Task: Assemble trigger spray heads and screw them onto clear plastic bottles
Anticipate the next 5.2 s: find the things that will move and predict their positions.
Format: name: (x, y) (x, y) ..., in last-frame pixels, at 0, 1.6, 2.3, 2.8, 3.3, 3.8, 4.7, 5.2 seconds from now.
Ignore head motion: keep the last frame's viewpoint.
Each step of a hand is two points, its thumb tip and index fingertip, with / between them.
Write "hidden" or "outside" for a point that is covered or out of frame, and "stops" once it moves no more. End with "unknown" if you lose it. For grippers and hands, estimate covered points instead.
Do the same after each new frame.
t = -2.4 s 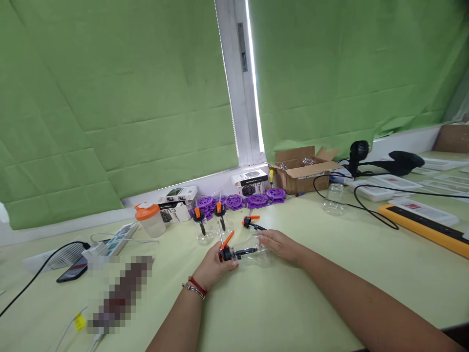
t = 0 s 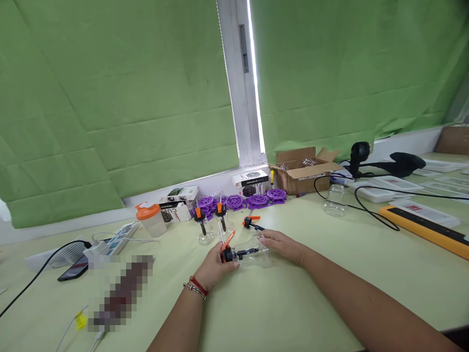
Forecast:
right hand: (261, 239)/(257, 241) (260, 241)/(266, 248) (269, 266)/(258, 233) (265, 259)/(257, 235) (261, 248)/(258, 244) (260, 236)/(262, 249) (266, 263)/(256, 232) (264, 256)/(257, 236)

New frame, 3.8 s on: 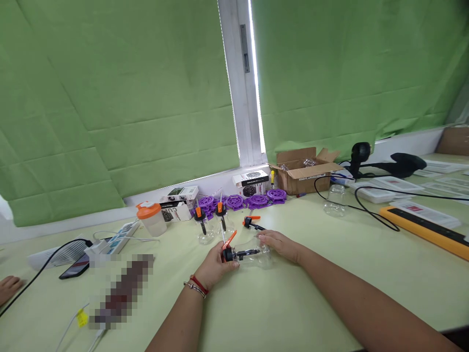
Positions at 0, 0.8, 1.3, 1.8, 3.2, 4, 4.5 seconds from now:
right hand: (260, 235)/(262, 249) (266, 263)/(256, 231) (264, 256)/(257, 236) (259, 239)/(259, 245) (269, 266)/(257, 234) (265, 259)/(257, 236) (262, 251)/(256, 240)

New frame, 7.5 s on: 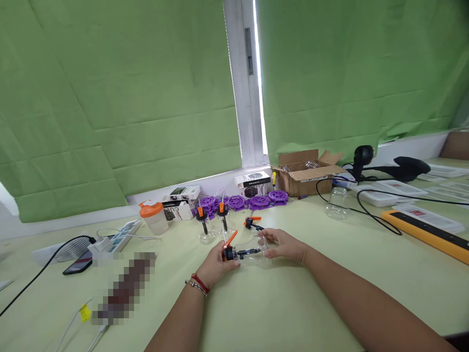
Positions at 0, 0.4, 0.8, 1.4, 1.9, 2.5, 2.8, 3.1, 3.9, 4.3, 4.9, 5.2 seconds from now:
right hand: (265, 256)/(258, 237) (262, 246)/(263, 248) (261, 243)/(261, 246) (261, 234)/(264, 249) (264, 236)/(256, 233) (270, 263)/(260, 237) (269, 261)/(260, 236) (268, 259)/(259, 237) (267, 255)/(259, 237) stops

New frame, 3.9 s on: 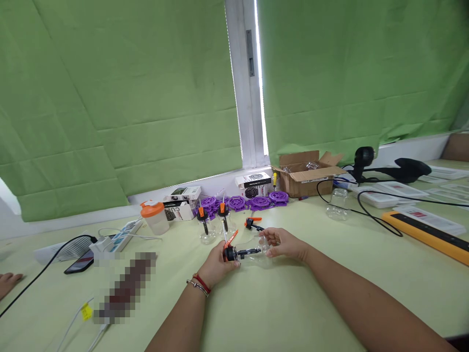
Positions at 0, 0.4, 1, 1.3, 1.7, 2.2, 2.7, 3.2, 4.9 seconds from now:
black and orange trigger spray head: (230, 253) (230, 253) (230, 253) (230, 253) (230, 253) (230, 253) (230, 253) (230, 253) (179, 232)
clear plastic bottle: (259, 250) (259, 251) (259, 251) (259, 251) (259, 251) (259, 251) (259, 251) (259, 251) (192, 245)
left hand: (240, 264)/(237, 250) (241, 264)/(236, 252) (241, 263)/(233, 253) (241, 264)/(233, 254) (240, 264)/(236, 251) (240, 264)/(236, 251) (240, 264)/(235, 252) (240, 264)/(233, 253) (192, 235)/(184, 232)
right hand: (268, 256)/(259, 237) (268, 255)/(259, 237) (268, 254)/(259, 237) (268, 254)/(260, 237) (267, 253)/(260, 237) (267, 254)/(260, 237) (267, 253)/(260, 238) (268, 254)/(260, 237) (260, 261)/(252, 245)

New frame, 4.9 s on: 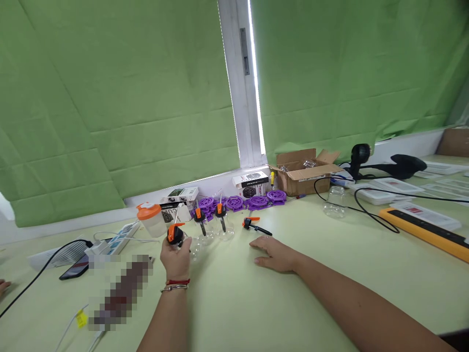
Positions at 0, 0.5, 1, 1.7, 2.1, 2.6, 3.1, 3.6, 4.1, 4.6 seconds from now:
clear plastic bottle: (336, 200) (336, 200) (336, 200) (336, 200) (336, 200) (336, 200) (325, 199) (284, 210) (271, 218) (272, 218)
left hand: (189, 237)/(181, 234) (192, 242)/(181, 237) (188, 237)/(165, 231) (242, 263)/(243, 243) (245, 271)/(243, 249) unknown
right hand: (257, 262)/(250, 246) (258, 262)/(251, 249) (259, 260)/(253, 249) (284, 215)/(286, 212) (317, 211)/(338, 208) (317, 208)/(342, 203) (317, 207)/(336, 203) (282, 220)/(289, 207) (269, 227)/(277, 207) (264, 240)/(256, 235)

